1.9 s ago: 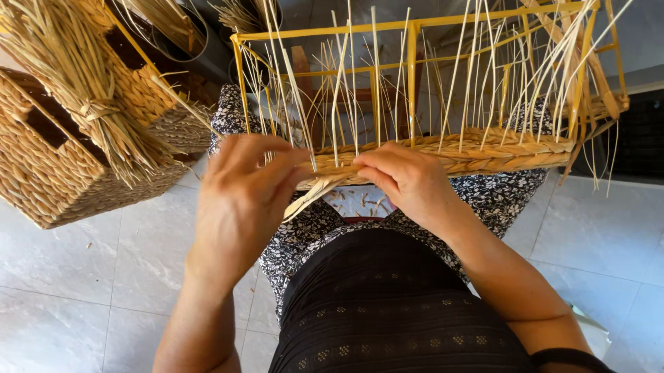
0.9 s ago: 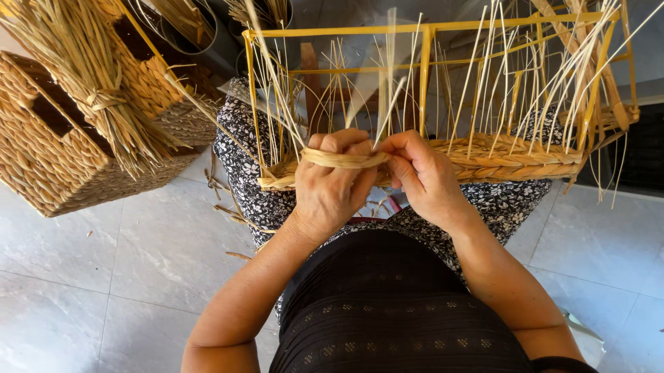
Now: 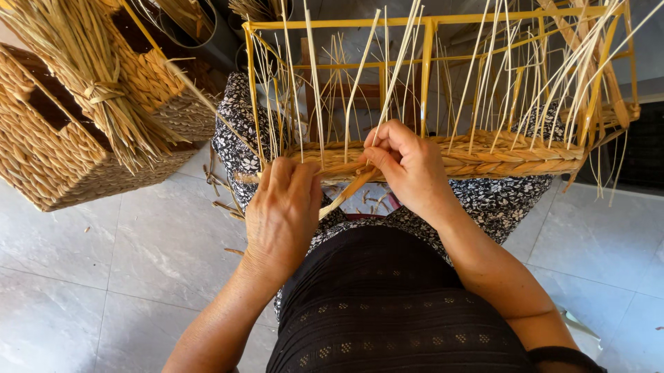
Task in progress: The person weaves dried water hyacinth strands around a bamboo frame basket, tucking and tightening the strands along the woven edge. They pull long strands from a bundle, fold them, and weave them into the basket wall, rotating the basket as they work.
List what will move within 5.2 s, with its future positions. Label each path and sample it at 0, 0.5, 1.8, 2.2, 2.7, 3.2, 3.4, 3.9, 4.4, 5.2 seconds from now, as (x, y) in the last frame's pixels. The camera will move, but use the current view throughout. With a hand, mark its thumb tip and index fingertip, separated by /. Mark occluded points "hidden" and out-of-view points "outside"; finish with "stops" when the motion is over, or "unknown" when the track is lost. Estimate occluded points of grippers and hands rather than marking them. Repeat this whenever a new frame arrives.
braided hyacinth weaving strands: (348, 192) (265, 201) (300, 198) (236, 178) (231, 201) (306, 165) (229, 191) (230, 215) (302, 184) (276, 187)
left hand: (324, 180)/(316, 168) (340, 172)/(341, 168) (301, 169)/(336, 173) (306, 177)/(302, 157) (324, 182)/(335, 164) (296, 172)/(286, 156) (324, 165)/(319, 158) (340, 179)/(338, 170) (282, 178)/(272, 179) (242, 221)/(244, 207)
right hand: (366, 151)/(370, 147) (368, 163)/(363, 146) (349, 157)/(344, 152) (352, 165)/(341, 156) (356, 145)/(357, 135) (334, 159)/(335, 153) (339, 152)/(342, 145) (334, 149)/(333, 146) (329, 156)/(332, 152) (629, 80)/(630, 74)

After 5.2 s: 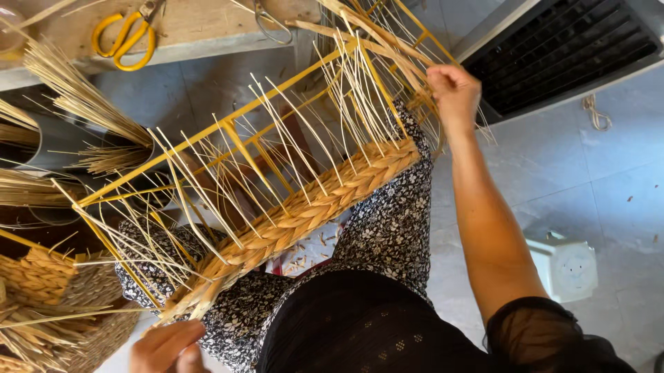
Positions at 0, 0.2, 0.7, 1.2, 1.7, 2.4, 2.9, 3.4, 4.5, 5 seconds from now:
long dried water hyacinth strand: hidden hidden (422, 31) (398, 45) (462, 66) (391, 221) (317, 254) (316, 238) (314, 246) (234, 233)
long dried water hyacinth strand: hidden hidden hidden hidden hidden hidden (435, 40) (371, 143) (320, 231) (220, 232)
left hand: (190, 344)/(190, 329) (239, 310)/(235, 305) (289, 277)/(282, 268) (311, 262)/(308, 258) (353, 256)/(355, 245) (338, 141)/(367, 129) (254, 162)/(292, 149) (271, 162)/(289, 140) (292, 202)/(297, 184) (91, 258)/(115, 243)
right hand: (429, 61)/(427, 56) (419, 64)/(423, 55) (432, 50)/(441, 49) (401, 64)/(408, 63) (448, 57)/(448, 59) (427, 251)/(419, 250) (429, 69)/(427, 68) (398, 191)/(384, 185) (311, 199)/(317, 194) (301, 229)/(286, 237)

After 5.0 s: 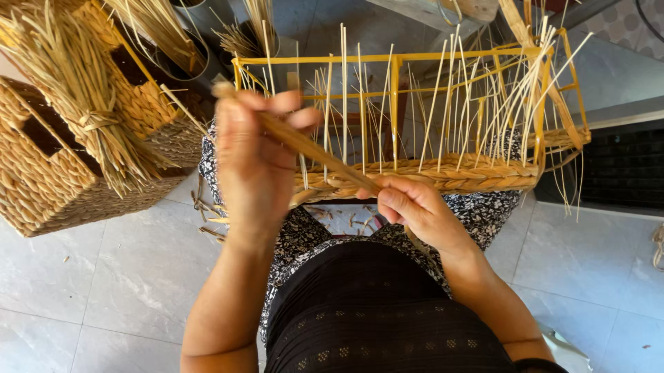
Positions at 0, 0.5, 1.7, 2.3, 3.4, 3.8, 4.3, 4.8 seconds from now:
long dried water hyacinth strand: (337, 166) hidden (198, 216) (209, 219) (228, 133) (222, 141) (190, 168) (203, 202)
long dried water hyacinth strand: (327, 157) hidden (217, 184) (218, 188) (211, 177) (196, 198) (173, 283) (171, 234)
braided hyacinth weaving strands: (296, 197) (296, 197) (224, 220) (219, 241) (180, 236) (178, 270) (178, 269) (186, 261)
right hand: (382, 197)/(360, 198) (404, 230)/(393, 225) (338, 217)/(341, 209) (319, 165)/(325, 166) (310, 181)/(310, 172) (307, 179)/(304, 175) (299, 185)/(295, 181) (299, 179)/(301, 175)

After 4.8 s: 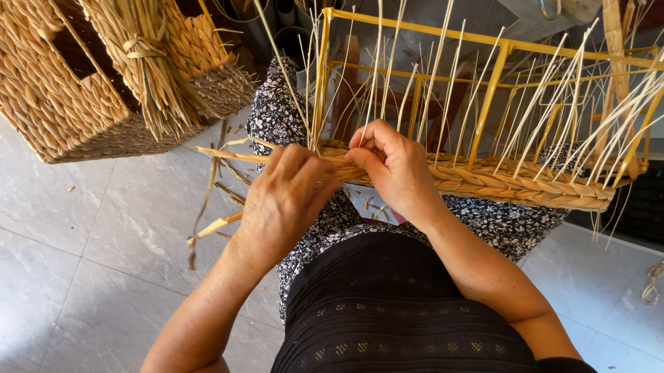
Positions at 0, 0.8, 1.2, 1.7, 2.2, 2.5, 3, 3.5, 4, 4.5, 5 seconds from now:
braided hyacinth weaving strands: (228, 220) (224, 192) (262, 126) (297, 87) (217, 151) (290, 162) (305, 173) (223, 195) (290, 161) (292, 165) (289, 170)
left hand: (331, 181)/(328, 168) (340, 172)/(324, 168) (317, 167)/(304, 156) (314, 96)/(330, 111) (323, 146)/(311, 111) (313, 162)/(294, 146) (317, 177)/(295, 158) (318, 168)/(315, 161) (297, 154)/(277, 150) (297, 178)/(277, 164) (300, 142)/(313, 133)
right hand: (352, 151)/(356, 148) (362, 154)/(356, 145) (334, 161)/(337, 155) (344, 150)/(344, 143) (331, 157)/(328, 150) (325, 157)/(330, 152) (331, 151)/(340, 150) (335, 148)/(341, 147) (307, 165)/(307, 151) (315, 144)/(322, 133) (316, 141)/(325, 141)

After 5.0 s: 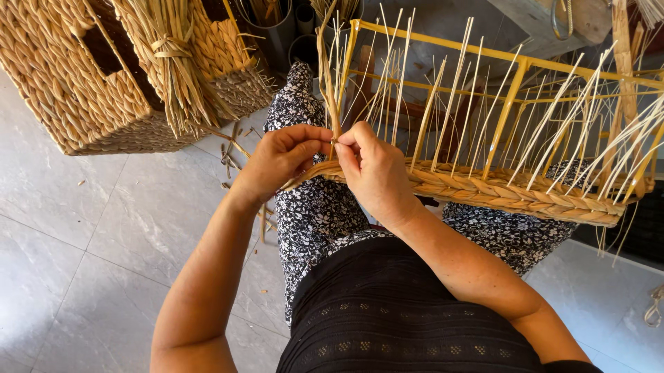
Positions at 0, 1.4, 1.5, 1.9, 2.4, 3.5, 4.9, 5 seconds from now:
braided hyacinth weaving strands: (311, 171) (295, 183) (294, 182) (293, 175) stops
left hand: (318, 145)/(331, 137) (239, 132)/(242, 127) (237, 133)/(238, 128) (173, 125)/(203, 126) (385, 194)/(390, 179) (399, 195)/(412, 168) (497, 182)/(513, 155) (500, 180)/(513, 150)
right hand: (337, 144)/(345, 145) (468, 168)/(463, 159) (472, 169)/(467, 161) (478, 171)/(473, 162) (444, 153)/(447, 156) (432, 179)/(439, 164) (521, 175)/(529, 167) (525, 176)/(531, 169)

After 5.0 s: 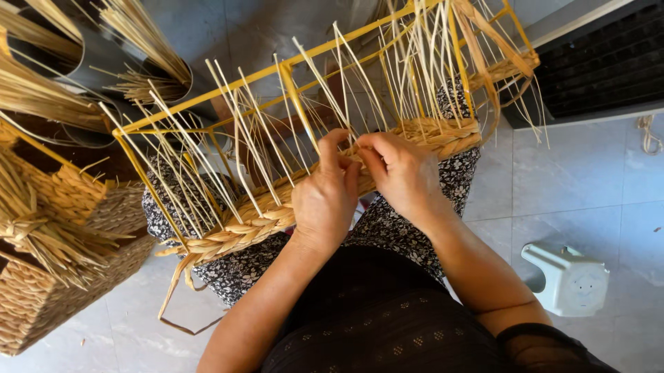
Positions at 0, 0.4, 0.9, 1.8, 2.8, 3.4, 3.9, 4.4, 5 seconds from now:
yellow-framed partly woven basket: (322, 143) (322, 140) (325, 142) (300, 141) (299, 148) (319, 131) (307, 100) (352, 201) (331, 209)
braided hyacinth weaving strands: (182, 269) (182, 269) (182, 269) (179, 265) (213, 234) (193, 247) (237, 165) (400, 272) (382, 250)
left hand: (352, 162)/(339, 135) (351, 168)/(338, 157) (350, 174)/(346, 164) (187, 266)/(168, 269) (192, 248)/(191, 236) (202, 232)/(210, 224) (161, 173)/(182, 162) (103, 229)/(136, 185) (204, 269)/(194, 232)
right hand: (367, 148)/(367, 139) (394, 143)/(396, 126) (412, 121)/(411, 115) (290, 211)/(284, 207) (201, 230)/(197, 224) (182, 242)/(180, 239) (305, 148)/(291, 151) (569, 258)/(578, 252) (458, 231)/(462, 214)

